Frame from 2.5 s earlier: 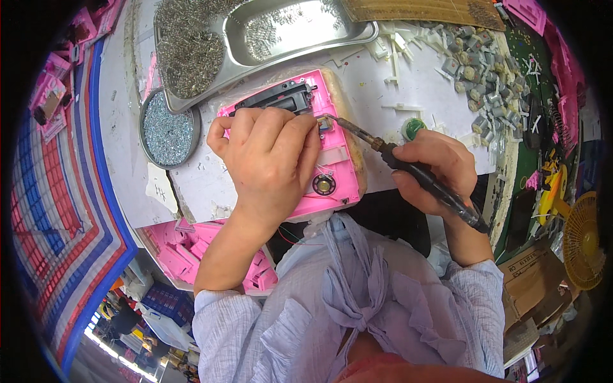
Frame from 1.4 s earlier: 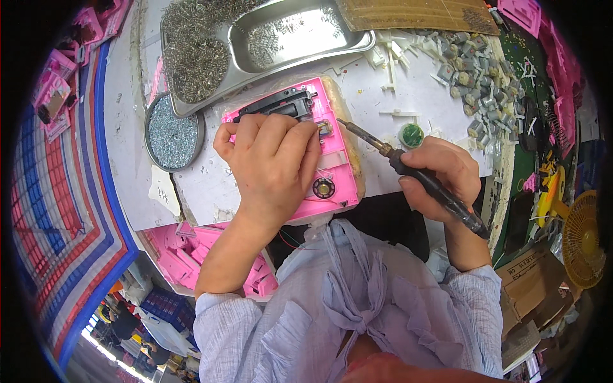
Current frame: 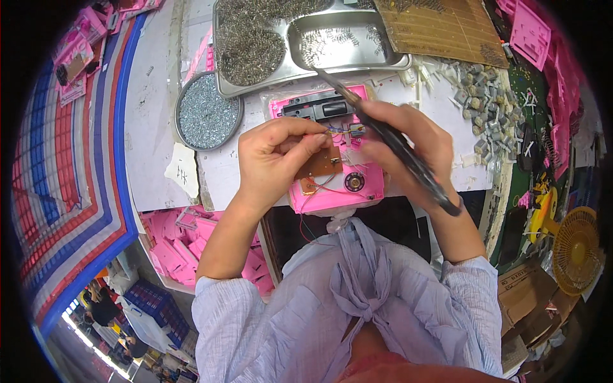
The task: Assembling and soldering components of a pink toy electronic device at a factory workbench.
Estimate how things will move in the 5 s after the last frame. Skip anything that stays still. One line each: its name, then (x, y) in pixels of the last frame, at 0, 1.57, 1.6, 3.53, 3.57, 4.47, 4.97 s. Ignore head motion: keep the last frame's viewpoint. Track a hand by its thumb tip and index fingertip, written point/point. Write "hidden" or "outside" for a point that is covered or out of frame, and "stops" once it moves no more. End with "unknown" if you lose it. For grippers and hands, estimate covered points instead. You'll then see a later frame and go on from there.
black soldering iron: (391, 137) (402, 172) (400, 172) (399, 168) (399, 168) (410, 173) (418, 172)
right hand: (368, 146)/(367, 108) (389, 171)/(398, 154) (387, 172)/(395, 155) (384, 165)/(382, 148) (384, 164)/(382, 148) (390, 170)/(399, 154) (403, 171)/(413, 155)

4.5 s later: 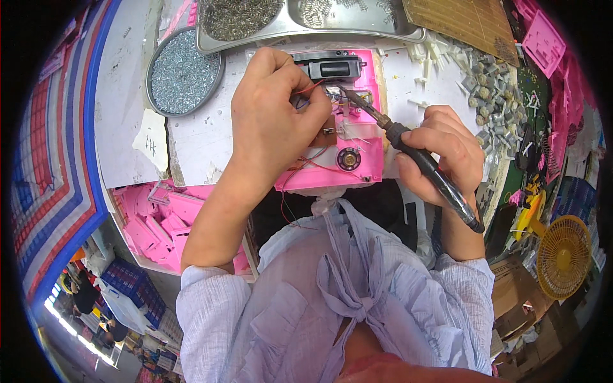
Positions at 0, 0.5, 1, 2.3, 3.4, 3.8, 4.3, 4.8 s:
black soldering iron: (417, 155) (430, 157) (458, 148) (436, 193) (452, 192) (458, 189) (437, 196) (433, 194)
left hand: (314, 92)/(304, 92) (313, 92)/(302, 90) (345, 131)/(349, 122) (335, 148)/(340, 138) (336, 151)/(342, 140) (335, 149)/(346, 139) (335, 153)/(346, 144) (332, 153)/(344, 144)
right hand: (393, 149)/(409, 132) (407, 153)/(425, 136) (424, 146)/(443, 122) (412, 190)/(412, 176) (433, 196)/(436, 179) (440, 191)/(443, 174) (418, 194)/(417, 182) (411, 193)/(412, 182)

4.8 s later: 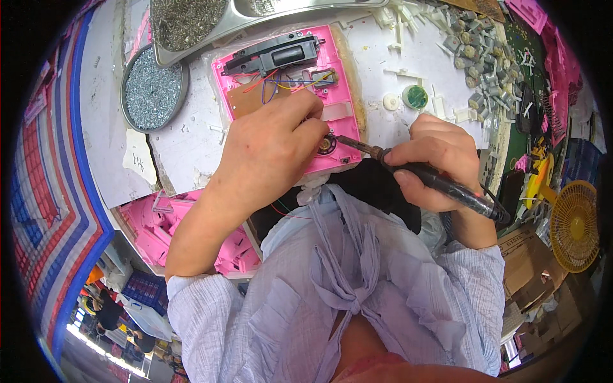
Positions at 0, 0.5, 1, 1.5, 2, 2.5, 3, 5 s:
black soldering iron: (417, 171) (430, 169) (499, 172) (574, 197) (561, 144) stops
brown circuit board with wires: (249, 101) (249, 101) (249, 101) (249, 101) (260, 101) (259, 95) hidden (265, 124)
left hand: (309, 139)/(318, 128) (311, 138)/(319, 127) (310, 157)/(325, 141) (315, 151)/(306, 133) (290, 152)/(298, 132) (301, 143)/(311, 127) (295, 114)/(298, 92) (312, 34)/outside
right hand: (398, 170)/(394, 159) (409, 170)/(406, 156) (468, 166)/(470, 143) (573, 181)/(573, 176) (553, 152)/(551, 142) (353, 91)/(356, 79) (334, 77)/(354, 71) unknown

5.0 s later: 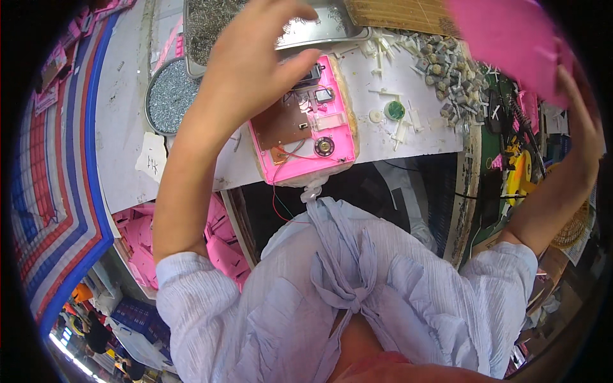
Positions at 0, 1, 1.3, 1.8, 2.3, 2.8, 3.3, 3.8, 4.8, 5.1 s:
left hand: (318, 61)/(320, 27) (284, 131)/(242, 83) (276, 148)/(243, 110) (270, 160)/(252, 120) (274, 174)/(250, 123) (280, 186)/(246, 140) (175, 115)/(169, 113) (172, 106)/(166, 113) (251, 96)/(235, 106) (242, 103)/(228, 113)

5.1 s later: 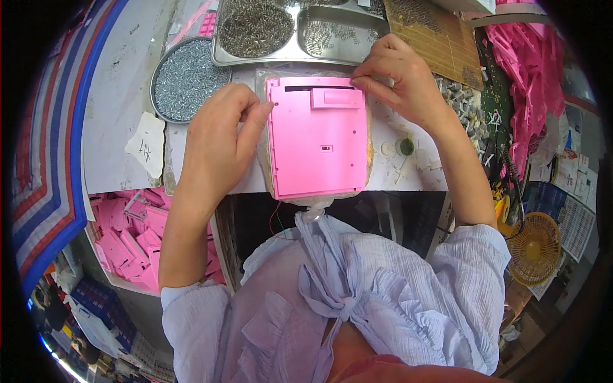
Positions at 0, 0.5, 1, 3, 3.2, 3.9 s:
left hand: (270, 108)/(250, 114) (320, 141)/(307, 136) (348, 140)/(345, 130) (244, 108)/(237, 102) (303, 159)/(306, 154) (287, 150)/(280, 138)
right hand: (360, 83)/(362, 76) (363, 77)/(369, 67) (366, 160)/(375, 149) unknown

